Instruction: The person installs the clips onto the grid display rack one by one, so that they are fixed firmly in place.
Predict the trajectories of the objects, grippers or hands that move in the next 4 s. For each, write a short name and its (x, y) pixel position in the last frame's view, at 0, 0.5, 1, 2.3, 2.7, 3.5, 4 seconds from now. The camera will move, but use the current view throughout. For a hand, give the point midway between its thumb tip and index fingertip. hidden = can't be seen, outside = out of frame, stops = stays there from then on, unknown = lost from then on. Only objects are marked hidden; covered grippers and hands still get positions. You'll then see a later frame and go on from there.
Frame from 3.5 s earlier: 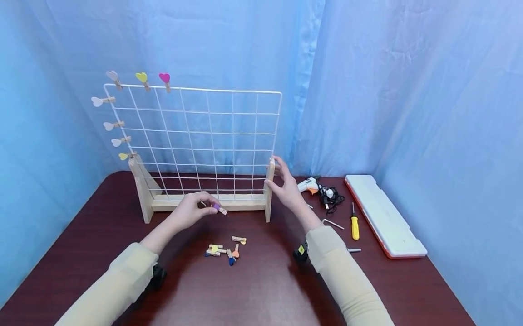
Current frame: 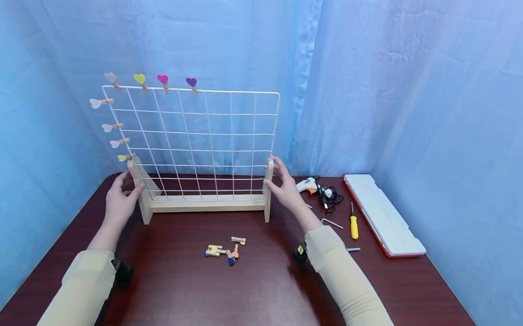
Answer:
yellow heart clip: (239, 240) (239, 240) (239, 240) (236, 239) (237, 237) (240, 161) (229, 88)
right hand: (272, 169) (272, 169) (274, 169) (241, 239) (243, 235) (242, 158) (232, 80)

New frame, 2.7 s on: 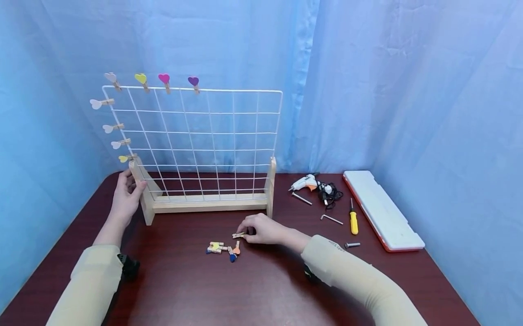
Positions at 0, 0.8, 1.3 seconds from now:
yellow heart clip: (239, 235) (242, 160) (231, 86)
right hand: (246, 233) (245, 156) (234, 79)

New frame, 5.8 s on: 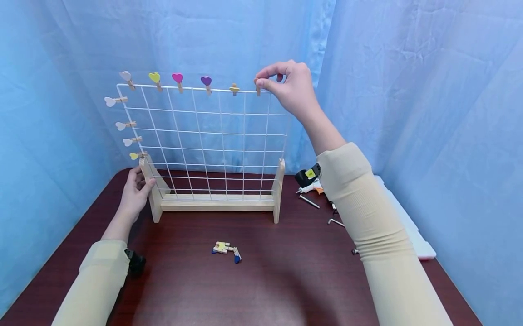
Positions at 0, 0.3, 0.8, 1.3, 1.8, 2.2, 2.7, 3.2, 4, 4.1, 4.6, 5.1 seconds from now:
yellow heart clip: (223, 246) (223, 246) (223, 246) (223, 246) (223, 246) (223, 246) (224, 245) (228, 246) (247, 178) (253, 159) (285, 90) (282, 88)
right hand: (260, 81) (260, 82) (239, 104) (232, 100) (227, 180) (229, 232) (227, 246) (232, 245) (249, 180) (256, 160) (288, 86) (284, 82)

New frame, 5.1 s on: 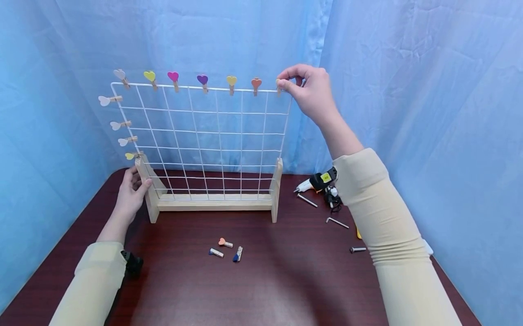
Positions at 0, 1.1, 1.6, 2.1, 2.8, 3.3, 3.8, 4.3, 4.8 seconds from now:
dark blue heart clip: (238, 254) (238, 254) (238, 254) (236, 258) (262, 211) (294, 135) (303, 108) (295, 108) (295, 109)
right hand: (282, 81) (240, 191) (239, 255) (239, 259) (266, 210) (302, 135) (311, 109) (303, 109) (293, 134)

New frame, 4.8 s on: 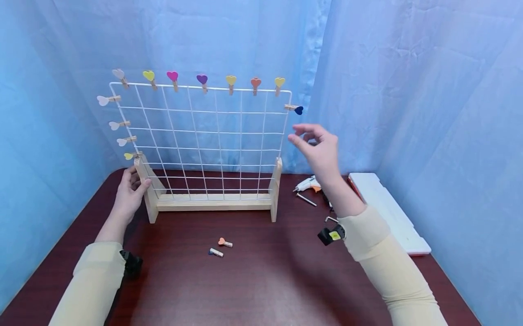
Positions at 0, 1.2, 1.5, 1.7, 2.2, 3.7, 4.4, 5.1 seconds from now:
orange heart clip: (225, 243) (222, 242) (222, 244) (225, 238) (247, 207) (289, 129) stops
right hand: (293, 134) (224, 244) (225, 243) (226, 236) (250, 206) (296, 129) (295, 143) (225, 224)

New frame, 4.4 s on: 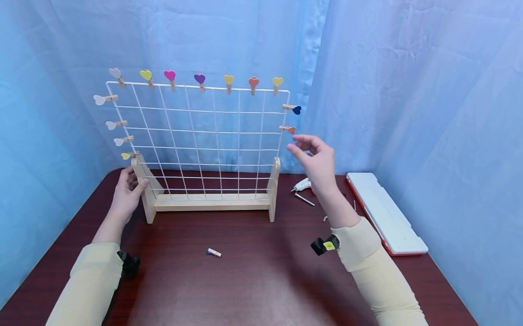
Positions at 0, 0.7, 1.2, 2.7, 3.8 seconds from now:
dark blue heart clip: (214, 253) (214, 253) (210, 252) (256, 207) (286, 145)
right hand: (294, 143) (223, 224) (212, 252) (262, 205) (296, 145)

